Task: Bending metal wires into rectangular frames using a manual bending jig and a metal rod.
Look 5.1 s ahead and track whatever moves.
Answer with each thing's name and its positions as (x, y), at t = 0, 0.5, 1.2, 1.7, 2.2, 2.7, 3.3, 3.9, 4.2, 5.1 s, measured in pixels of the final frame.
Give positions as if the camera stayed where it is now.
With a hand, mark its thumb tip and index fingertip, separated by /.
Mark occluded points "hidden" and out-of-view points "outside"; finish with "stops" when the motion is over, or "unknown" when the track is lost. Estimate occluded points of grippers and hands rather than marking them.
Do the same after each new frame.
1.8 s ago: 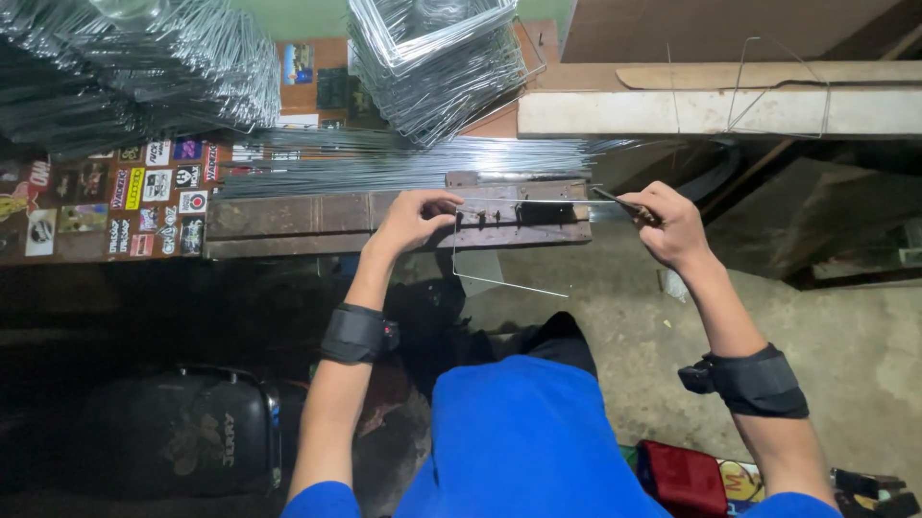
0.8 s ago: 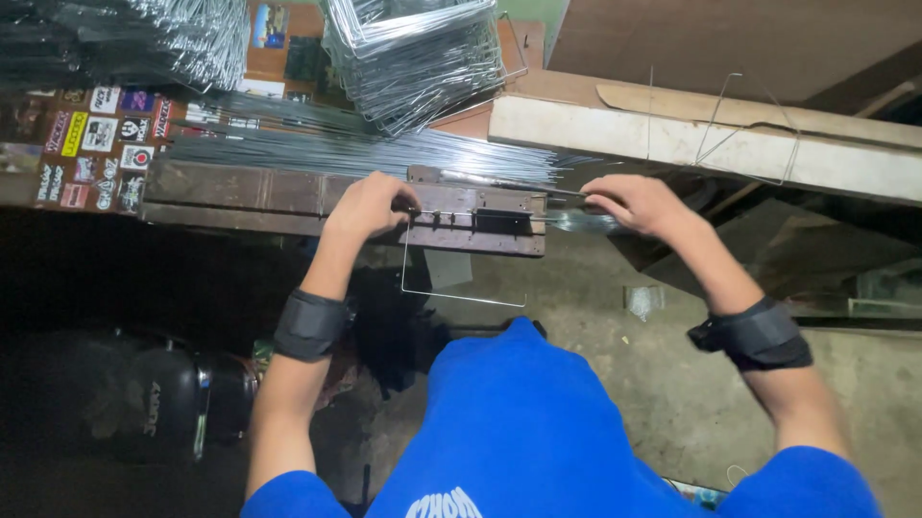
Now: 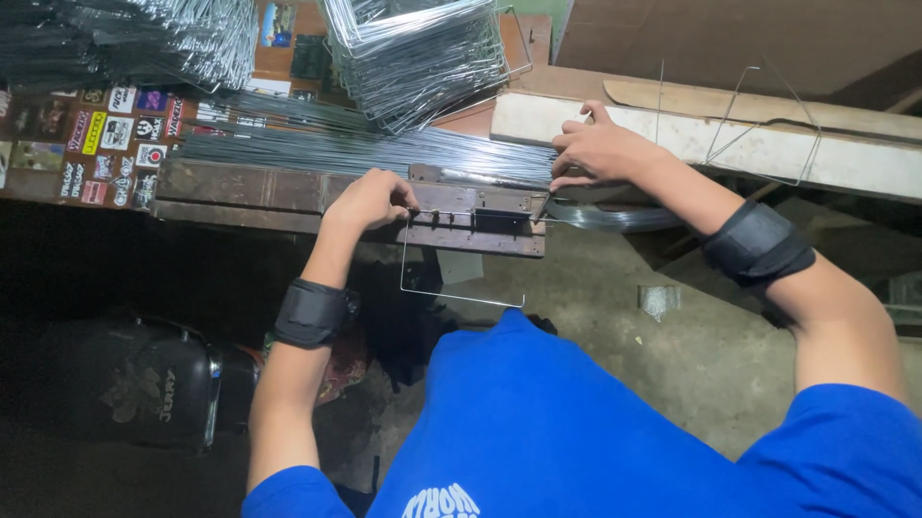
metal rod with wooden handle: (553, 193) (550, 200) (553, 232) (550, 239) (547, 273) (557, 263) (527, 205) (588, 209) (575, 194) (543, 187)
thin metal wire: (403, 256) (403, 261) (396, 256) (397, 259) (397, 252) (458, 251) (445, 305) (479, 332) (483, 338) (487, 338)
left hand: (406, 216)/(412, 203) (401, 221)/(409, 207) (394, 217)/(401, 199) (397, 222)/(401, 204) (396, 216)/(401, 200) (415, 240)/(418, 184) (439, 224)/(440, 202) (441, 216)/(449, 206) (440, 222)/(452, 208) (448, 221)/(453, 205)
right hand: (556, 196)/(560, 180) (554, 205)/(563, 187) (553, 230)/(569, 237) (551, 240)/(565, 252) (516, 284)/(519, 277) (525, 262)/(523, 258) (510, 209)/(518, 203) (572, 214)/(579, 202) (572, 198)/(599, 187) (542, 203)/(564, 163)

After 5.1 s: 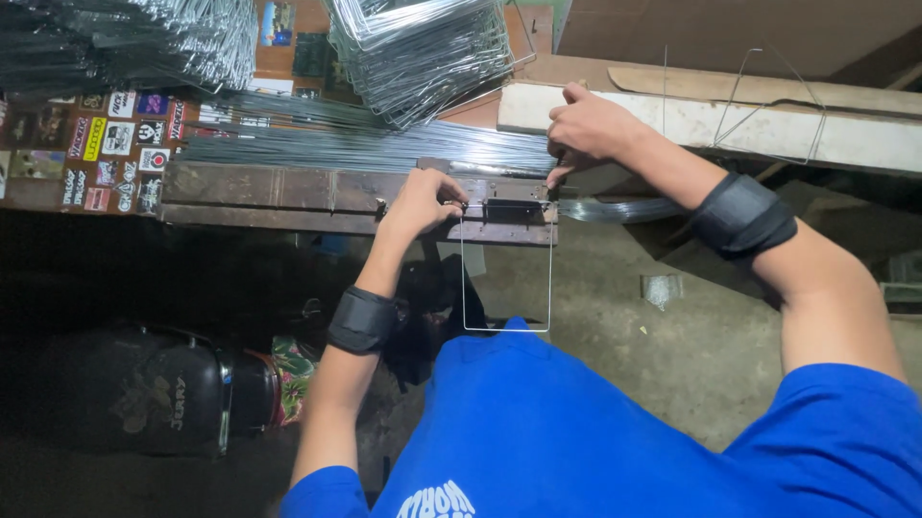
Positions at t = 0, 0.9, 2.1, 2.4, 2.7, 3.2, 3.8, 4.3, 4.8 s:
metal rod with wooden handle: (556, 176) (571, 208) (584, 229) (584, 237) (590, 235) (566, 295) (599, 219) (625, 219) (660, 173)
thin metal wire: (504, 329) (503, 328) (501, 332) (497, 331) (502, 327) (497, 326) (567, 295) (571, 281) (481, 72)
left hand: (461, 213)/(466, 197) (456, 214)/(463, 200) (460, 219)/(463, 202) (460, 219)/(463, 201) (460, 219)/(466, 200) (470, 217)/(470, 203) (475, 206)/(483, 188) (485, 190)/(493, 173) (438, 108)/(443, 95)
right hand: (555, 192)/(576, 151) (562, 212)/(595, 212) (564, 227)/(599, 242) (561, 230)/(593, 249) (566, 230)/(580, 236) (548, 301)/(548, 288) (598, 247)/(591, 229) (598, 218)/(592, 200) (629, 176)/(627, 158)

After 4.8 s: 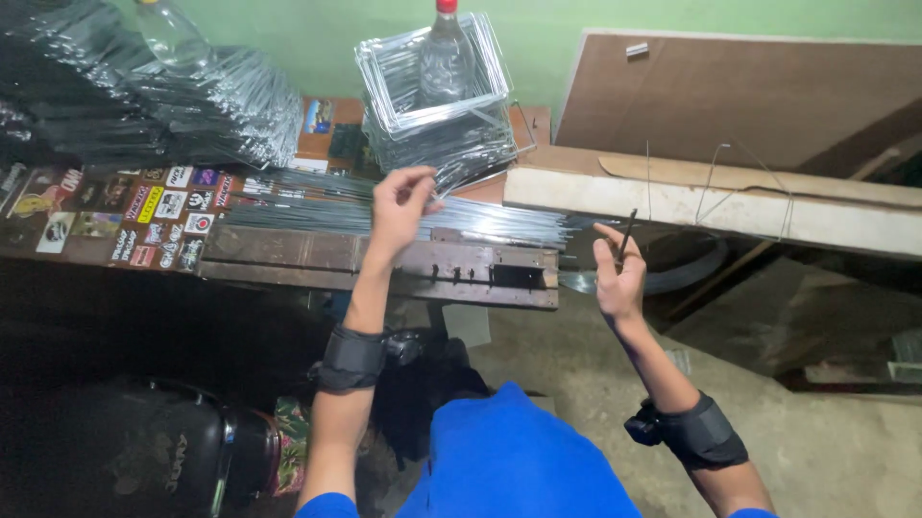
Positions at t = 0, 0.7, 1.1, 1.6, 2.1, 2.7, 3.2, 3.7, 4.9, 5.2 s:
metal rod with wooden handle: (625, 242) (565, 268) (520, 230) (493, 211) (494, 215) (491, 219) (484, 201) (486, 200) (569, 260) (569, 258)
thin metal wire: (468, 155) (426, 120) (418, 128) stops
left hand: (430, 183)/(435, 173) (384, 133)/(361, 125) (378, 193)/(370, 181) (391, 215)/(388, 212) (401, 214)/(400, 212) (405, 216)/(402, 215) (400, 216)/(398, 220) (397, 217)/(397, 219) (387, 236)/(384, 220) (353, 243)/(327, 211)
right hand: (597, 244)/(596, 228) (546, 274)/(544, 263) (515, 235)/(518, 225) (498, 224)/(504, 221) (508, 219)/(505, 216) (501, 217)/(502, 220) (500, 217)/(491, 202) (483, 204)/(495, 199) (537, 258)/(547, 262) (536, 262)/(544, 263)

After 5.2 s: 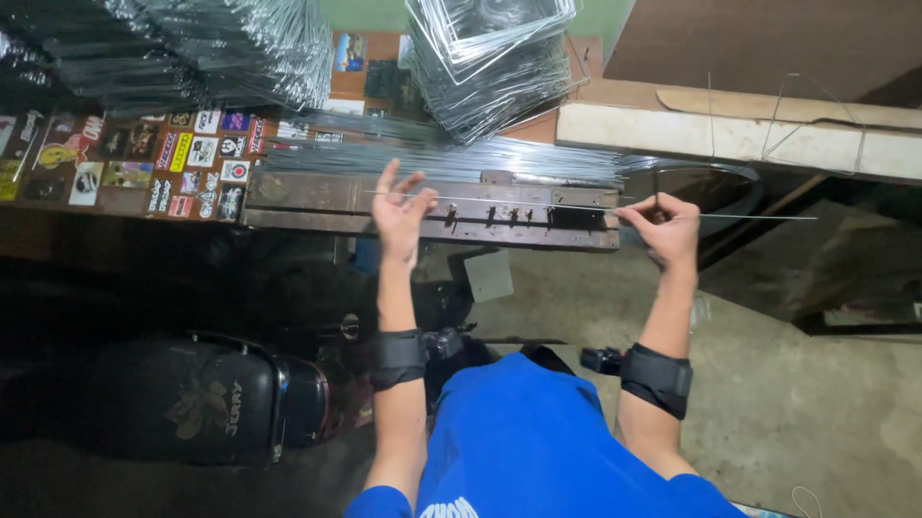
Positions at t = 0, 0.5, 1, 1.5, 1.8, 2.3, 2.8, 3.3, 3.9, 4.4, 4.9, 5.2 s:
metal rod with wooden handle: (658, 207) (707, 208) (681, 204) (694, 206) (679, 214) (661, 220) (663, 219) (667, 217) (701, 207) (725, 192) (671, 160) (643, 161)
thin metal wire: (591, 207) (641, 213) (654, 216) (672, 215) (657, 222) (639, 221) (636, 222) (632, 222) (632, 222) (624, 220) stops
left hand: (431, 193)/(399, 159) (403, 201)/(396, 188) (476, 207)/(475, 201) (474, 203)/(472, 194) (476, 207)/(473, 194) (478, 203)/(475, 198) (487, 203)/(478, 200) (485, 206)/(476, 209) (484, 202)/(469, 208) stops
right hand: (621, 211)/(630, 212) (664, 212)/(676, 214) (644, 213)/(667, 221) (651, 214)/(670, 217) (644, 223)/(662, 228) (647, 225)/(646, 217) (643, 223)/(643, 221) (642, 225)/(648, 225) (691, 226)/(695, 195) (699, 194)/(723, 175) (697, 125)/(679, 135) (669, 113)/(650, 126)

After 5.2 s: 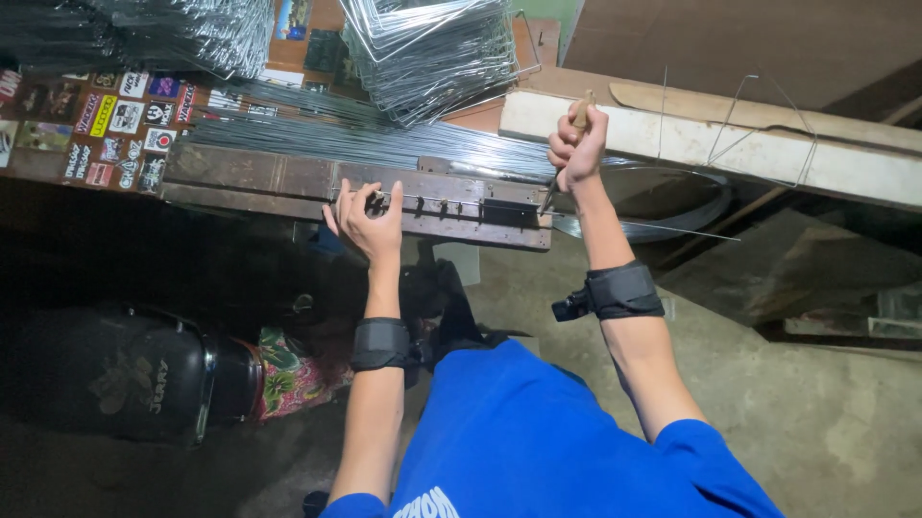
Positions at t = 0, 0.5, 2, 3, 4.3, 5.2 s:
metal rod with wooden handle: (568, 151) (555, 160) (588, 174) (601, 220) (586, 236) (602, 252)
thin metal wire: (542, 210) (537, 208) (534, 206) (528, 212) (525, 203) (529, 200)
left hand: (399, 187)/(382, 190) (397, 184)/(378, 189) (401, 204)/(380, 184) (390, 219)/(369, 182) stops
right hand: (594, 101)/(576, 114) (575, 101)/(563, 119) (625, 125)/(614, 139) (653, 210)/(632, 215) (634, 238)/(607, 242) (647, 238)/(628, 246)

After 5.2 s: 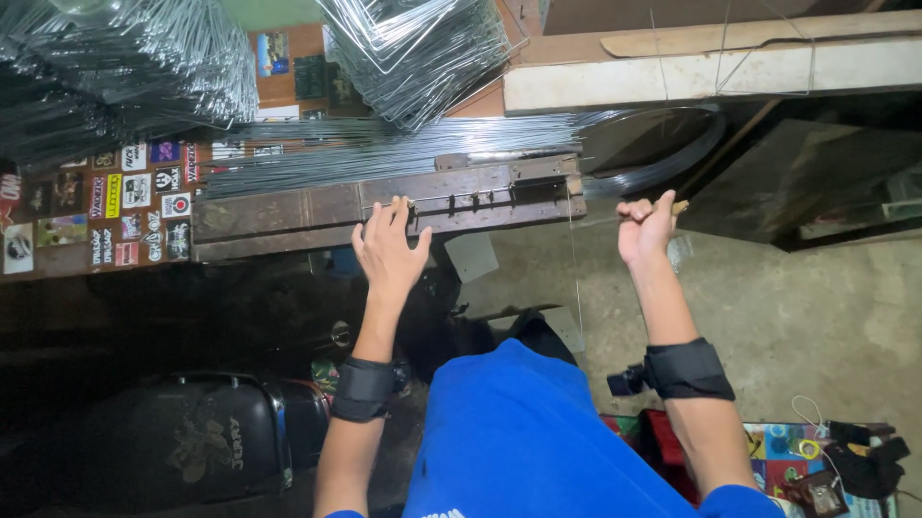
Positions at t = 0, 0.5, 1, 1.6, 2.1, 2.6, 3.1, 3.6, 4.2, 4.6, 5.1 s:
metal rod with wooden handle: (634, 214) (609, 258) (628, 210) (582, 198) (601, 187) (633, 181) (632, 129) (576, 137) (586, 142) (600, 146) (625, 151)
thin metal wire: (565, 181) (571, 187) (593, 172) (533, 189) (518, 191) (507, 211) stops
left hand: (427, 232)/(403, 199) (428, 222)/(410, 203) (439, 202)/(421, 207) (513, 207)/(510, 184) (517, 200)/(510, 187) (505, 199)/(511, 184) (496, 204)/(507, 190) stops
right hand: (676, 190)/(659, 202) (576, 248)/(577, 241) (604, 208)/(604, 201) (584, 197)/(569, 177) (590, 186)/(585, 172) (619, 178)/(619, 169) (658, 77)/(622, 113) (583, 57)/(568, 93) (601, 87)/(593, 108) (635, 98)/(623, 114) (664, 115)/(651, 125)

